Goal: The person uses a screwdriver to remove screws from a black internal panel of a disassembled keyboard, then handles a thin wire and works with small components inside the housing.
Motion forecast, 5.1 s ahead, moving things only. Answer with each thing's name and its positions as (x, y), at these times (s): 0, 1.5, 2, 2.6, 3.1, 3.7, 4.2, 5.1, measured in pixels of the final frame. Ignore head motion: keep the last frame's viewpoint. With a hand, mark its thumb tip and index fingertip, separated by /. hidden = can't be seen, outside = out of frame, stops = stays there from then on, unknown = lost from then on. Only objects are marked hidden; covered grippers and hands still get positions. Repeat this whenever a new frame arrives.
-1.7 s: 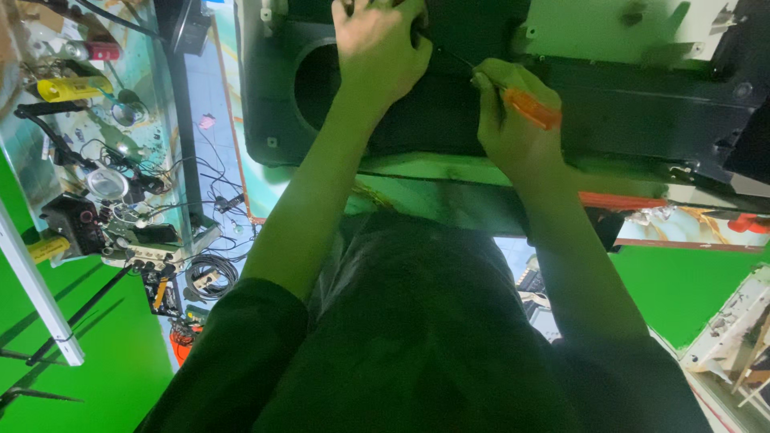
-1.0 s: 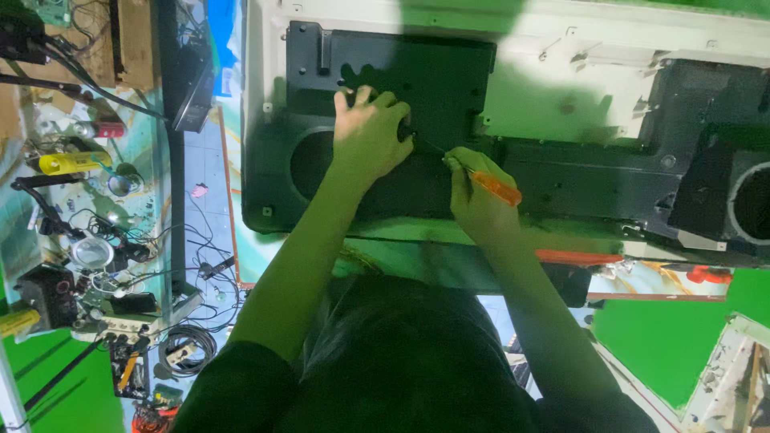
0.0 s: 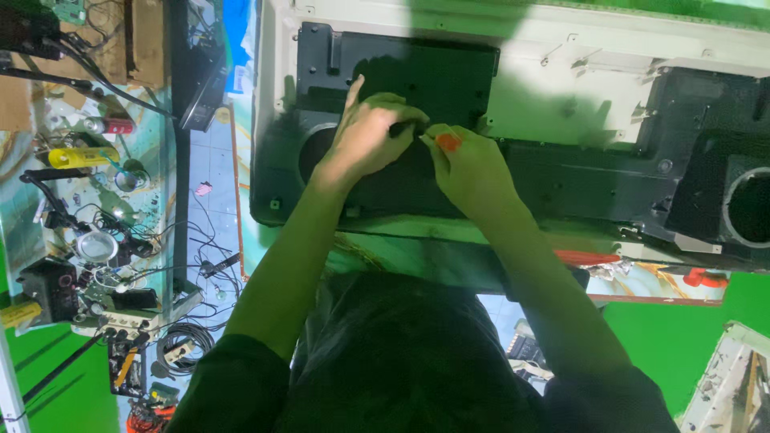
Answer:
orange-handled screwdriver: (445, 141) (424, 126) hidden hidden hidden hidden hidden hidden
left hand: (410, 132)/(420, 122) (407, 124)/(404, 121) (414, 126)/(412, 121) (414, 118)/(414, 111) (411, 123)/(400, 123) (433, 120)/(439, 110) (420, 117)/(430, 109) (436, 111)/(441, 88)
right hand: (432, 145)/(430, 133) (427, 119)/(436, 105) (420, 106)/(444, 99) (434, 107)/(443, 89) (426, 117)/(427, 90) (461, 110)/(454, 82) (458, 115)/(440, 80) (455, 97)/(447, 61)

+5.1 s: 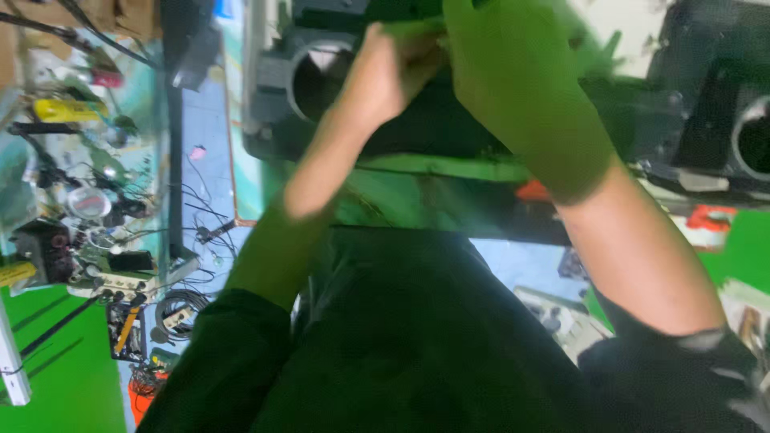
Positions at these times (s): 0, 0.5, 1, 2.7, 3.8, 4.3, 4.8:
orange-handled screwdriver: hidden hidden hidden hidden (388, 155) (435, 244) (507, 256)
left hand: (443, 57)/(448, 31) (424, 52)/(433, 37) (428, 55)/(433, 44) (414, 22)/(415, 26) (415, 164)/(412, 178) (455, 263)/(458, 259) (520, 263)/(534, 244)
right hand: (464, 31)/outside (450, 31)/outside (447, 28)/outside (465, 31)/(469, 19) (525, 205)/(535, 160) (577, 320)/(586, 289) (651, 322)/(666, 297)

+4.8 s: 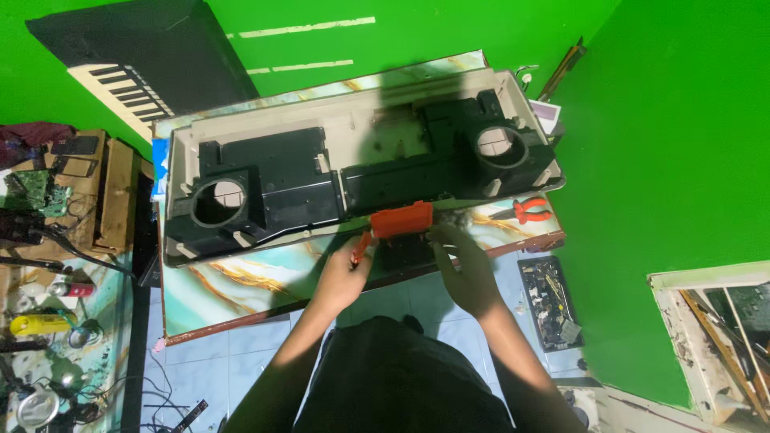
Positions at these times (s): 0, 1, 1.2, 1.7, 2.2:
orange-handled screwdriver: (357, 255) (384, 227) stops
left hand: (367, 256)/(372, 242) (383, 237)/(379, 209) (382, 236)/(379, 210) (382, 240)/(380, 212) (382, 243)/(378, 213)
right hand: (437, 246)/(434, 227) (408, 229)/(398, 226) (408, 229)/(398, 226) (405, 229)/(402, 229) (410, 230)/(405, 225)

